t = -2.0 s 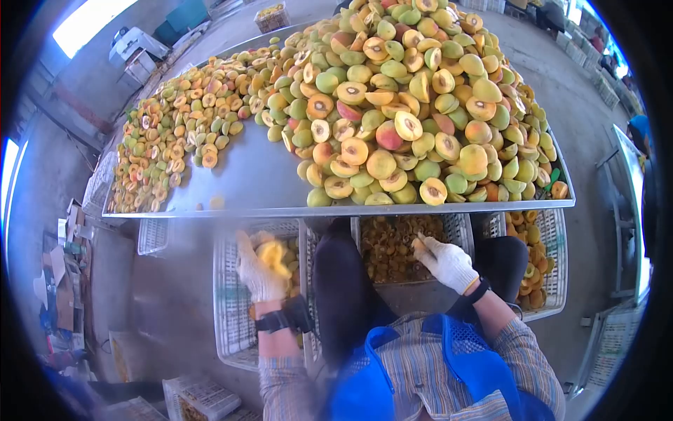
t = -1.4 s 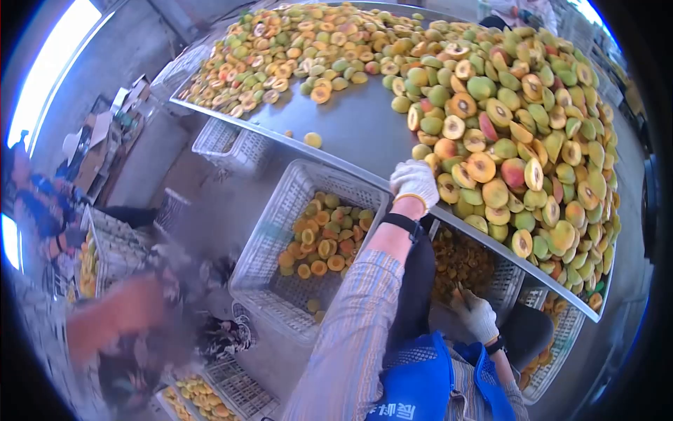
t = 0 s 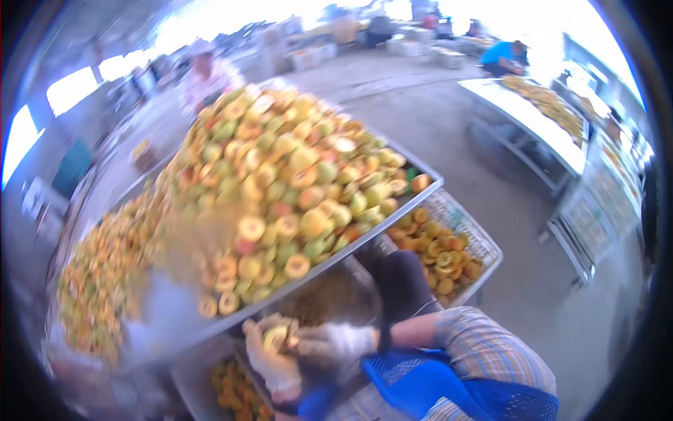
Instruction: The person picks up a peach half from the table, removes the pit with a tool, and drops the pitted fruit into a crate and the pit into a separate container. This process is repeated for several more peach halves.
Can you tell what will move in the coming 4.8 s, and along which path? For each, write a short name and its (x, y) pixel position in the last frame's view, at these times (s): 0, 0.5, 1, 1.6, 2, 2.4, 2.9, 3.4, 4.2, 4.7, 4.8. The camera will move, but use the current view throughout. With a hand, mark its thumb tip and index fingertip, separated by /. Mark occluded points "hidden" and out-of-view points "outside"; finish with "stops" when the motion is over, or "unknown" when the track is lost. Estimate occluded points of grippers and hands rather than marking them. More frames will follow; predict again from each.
metal pitting tool with wooden handle: (293, 342) (298, 341) (322, 324) (321, 329) (279, 322) (292, 321) (296, 333) (295, 336) (304, 336) (294, 345) (290, 342)
yellow-green peach half: (277, 339) (293, 334) (236, 361) hidden hidden hidden hidden hidden hidden hidden hidden
yellow peach half: (208, 306) (208, 306) (208, 306) (204, 294) (236, 317) (276, 322) (279, 333) (281, 331) (293, 328) (275, 336) (257, 333)
left hand: (243, 326)/(276, 327) (274, 310)/(291, 322) (207, 344)/(229, 348) (217, 310)/(207, 299) (216, 314)/(224, 301) (249, 323)/(261, 309) (246, 327)/(268, 319) (247, 323)/(275, 319) (273, 309)/(294, 317) (239, 319)/(273, 326) (224, 324)/(248, 320)
right hand: (301, 347)/(287, 338) (303, 353)/(301, 347) (344, 338)/(332, 333) (326, 339)/(315, 318) (287, 334)/(279, 306) (298, 332)/(292, 309) (300, 344)/(293, 327) (300, 348)/(295, 335) (305, 340)/(301, 344) (300, 344)/(296, 353) (298, 343)/(296, 350)

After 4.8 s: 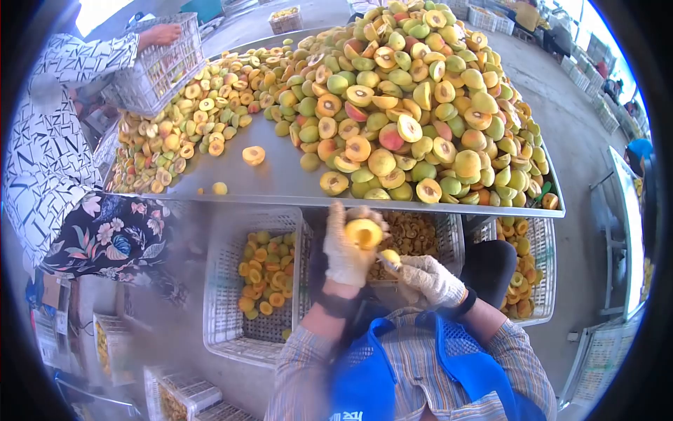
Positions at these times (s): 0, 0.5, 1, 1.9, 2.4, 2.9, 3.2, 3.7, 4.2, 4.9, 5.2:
metal pitting tool with wooden handle: (390, 262) (406, 256) (405, 246) (393, 249) (398, 255) (393, 260) (399, 261) (411, 264) (401, 265) (372, 220) (383, 228)
yellow-green peach half: (333, 183) (333, 183) (323, 181) (379, 244) (390, 244) (389, 249) (400, 250) (271, 240) hidden hidden hidden
orange peach half: (253, 156) (253, 156) (253, 156) (253, 156) (253, 156) (253, 156) (253, 156) (253, 156) (253, 156) (302, 177) (364, 218)
left hand: (333, 205)/(364, 216) (314, 181)/(299, 172) (329, 174)/(327, 170) (348, 225)/(374, 222) (370, 221)/(392, 227) (357, 214)/(392, 236) (394, 217)/(410, 237) (239, 223)/(261, 220) (249, 152)/(230, 150) (295, 170)/(313, 166) (334, 198)/(359, 194)
right hand: (402, 269)/(386, 273) (411, 275)/(409, 258) (405, 259)/(407, 239) (394, 270)/(400, 240) (396, 275)/(401, 252) (399, 270)/(386, 265) (401, 270)/(385, 268) (408, 276)/(413, 264) (401, 277)/(400, 262) (370, 238)/(373, 204) (388, 244)/(391, 219)

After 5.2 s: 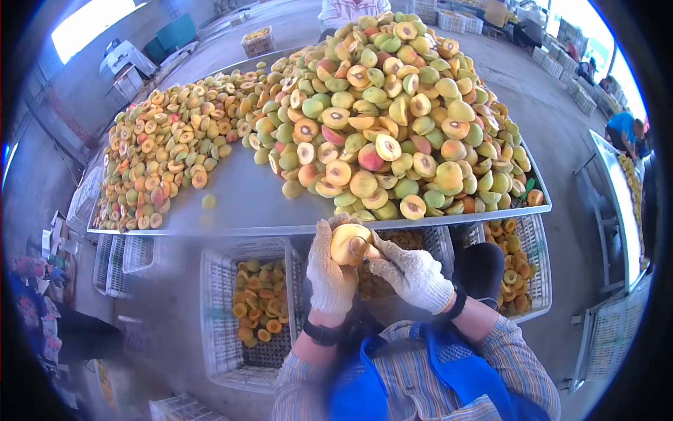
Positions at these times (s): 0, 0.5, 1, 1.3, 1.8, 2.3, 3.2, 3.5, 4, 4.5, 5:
metal pitting tool with wooden handle: (370, 250) (386, 269) (390, 270) (390, 270) (395, 273) (390, 273) (390, 284) (389, 284) (387, 284) (384, 284) (403, 273)
orange peach half: (350, 244) (373, 266) (375, 269) (376, 271) (374, 272) (375, 276) (377, 279) (358, 295) (350, 283) (390, 277) (272, 272)
left hand: (319, 227)/(343, 220) (343, 250)/(364, 243) (345, 251)/(369, 245) (346, 250)/(368, 246) (339, 247)/(366, 243) (335, 254)/(365, 248) (363, 251)/(384, 255) (359, 256)/(370, 266) (340, 253)/(344, 246) (397, 256)/(398, 258) (254, 252)/(266, 254)
right hand: (377, 266)/(378, 240) (390, 284)/(391, 267) (394, 287)/(396, 251) (396, 286)/(395, 254) (396, 290)/(397, 251) (394, 288)/(394, 263) (391, 288)/(382, 292) (403, 273)/(391, 262) (387, 278)/(379, 256) (384, 293)/(378, 289) (400, 280)/(401, 266)

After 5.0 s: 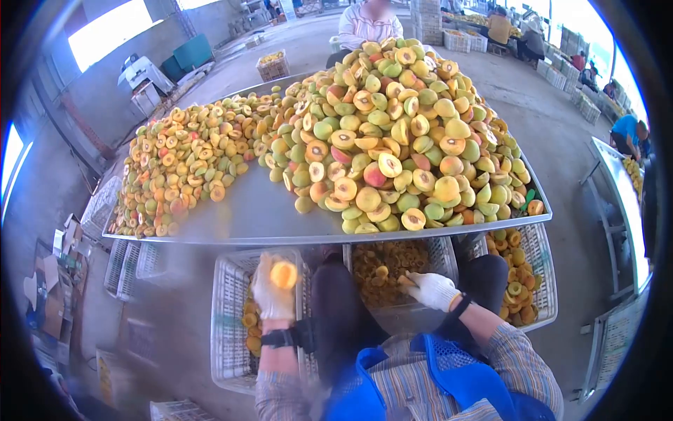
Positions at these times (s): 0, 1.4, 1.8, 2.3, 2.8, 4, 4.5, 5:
metal pitting tool with wooden handle: (405, 281) (391, 261) (394, 274) (398, 277) (409, 268) (392, 281) (390, 281) (391, 300)
orange-red peach half: (345, 188) (372, 254) (384, 267) (389, 271) (377, 259) (390, 267) (384, 267) (391, 287)
left hand: (267, 257)/(277, 259) (349, 236)/(368, 233) (358, 247)/(384, 245) (366, 246)/(391, 253) (358, 247)/(370, 239) (358, 240)/(386, 256) (346, 246)/(382, 258) (350, 243)/(378, 281)
right hand: (402, 287)/(404, 275) (396, 274)/(398, 247) (399, 285)/(400, 266) (405, 286)/(406, 275) (413, 280)/(409, 270) (396, 290)/(394, 276) (392, 291)/(391, 279) (400, 300)/(386, 294)

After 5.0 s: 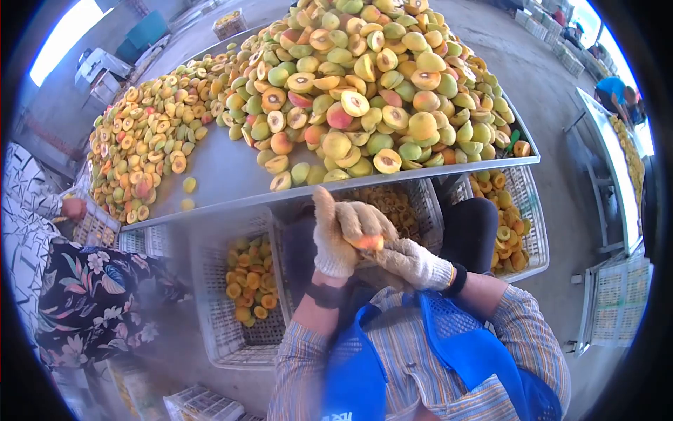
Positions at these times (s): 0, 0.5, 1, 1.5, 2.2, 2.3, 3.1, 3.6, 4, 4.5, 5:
metal pitting tool with wooden handle: (370, 256) (387, 242) (369, 230) (358, 216) (364, 230) (365, 232) (371, 241) (380, 231) (384, 234) (377, 243) (350, 219)
pale yellow peach half: (281, 182) (281, 182) (281, 168) (337, 209) (347, 226) (349, 227) (361, 230) (261, 243) hidden hidden hidden
green-skinned peach half: (266, 158) (266, 158) (266, 158) (266, 158) (266, 158) (266, 158) (266, 158) (266, 158) (264, 157) (267, 168) (319, 207)
left hand: (312, 196)/(350, 236) (258, 197)/(244, 202) (290, 170)/(281, 165) (307, 196)/(332, 185) (315, 206)/(346, 202) (320, 204)/(350, 205) (357, 191)/(375, 219) (254, 217)/(266, 228) (280, 157)/(266, 165) (254, 163)/(262, 161) (280, 193)/(302, 178)
right hand: (380, 256)/(363, 249) (385, 243)/(389, 240) (367, 244)/(368, 220) (363, 231)/(363, 206) (368, 243)/(369, 229) (370, 246)/(369, 232) (367, 251)/(366, 246) (386, 242)/(383, 229) (384, 249)/(381, 230) (376, 258)/(376, 234) (359, 235)/(356, 200)

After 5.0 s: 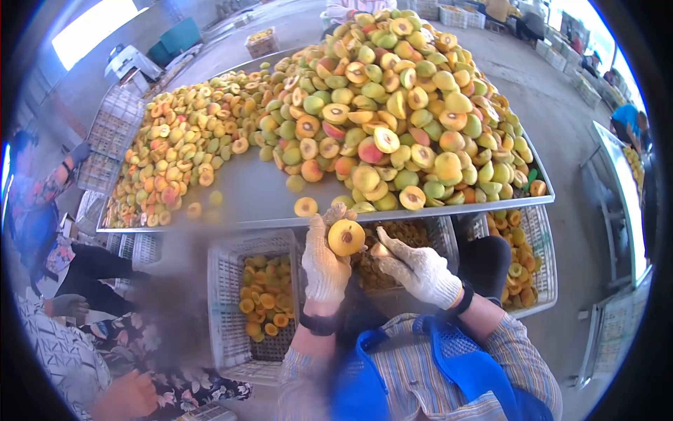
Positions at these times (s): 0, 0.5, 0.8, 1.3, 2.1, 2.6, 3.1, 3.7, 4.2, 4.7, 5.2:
metal pitting tool with wooden handle: (376, 250) (385, 257) (389, 264) (392, 259) (397, 268) (395, 276) (400, 281) (385, 280) (378, 284) (399, 264) (379, 243)
green-skinned peach half: (346, 237) (367, 252) (374, 259) (373, 256) (375, 264) (379, 270) (387, 270) (371, 270) (373, 265) hidden hidden
left hand: (313, 221)/(334, 208) (337, 231)/(368, 228) (343, 237)/(375, 238) (342, 234)/(374, 233) (342, 241)/(377, 239) (349, 249)/(381, 250) (375, 241)/(395, 261) (350, 239)/(385, 257) (339, 235)/(372, 255) (303, 204)/(283, 197) (298, 192)/(310, 187)
right hand: (383, 266)/(383, 233) (391, 271)/(387, 242) (394, 277)/(390, 252) (397, 274)/(394, 241) (399, 284)/(397, 247) (397, 292)/(396, 266) (401, 290)/(389, 287) (390, 289)/(384, 285) (386, 287)/(372, 287) (401, 273)/(402, 257) (380, 259)/(378, 231)

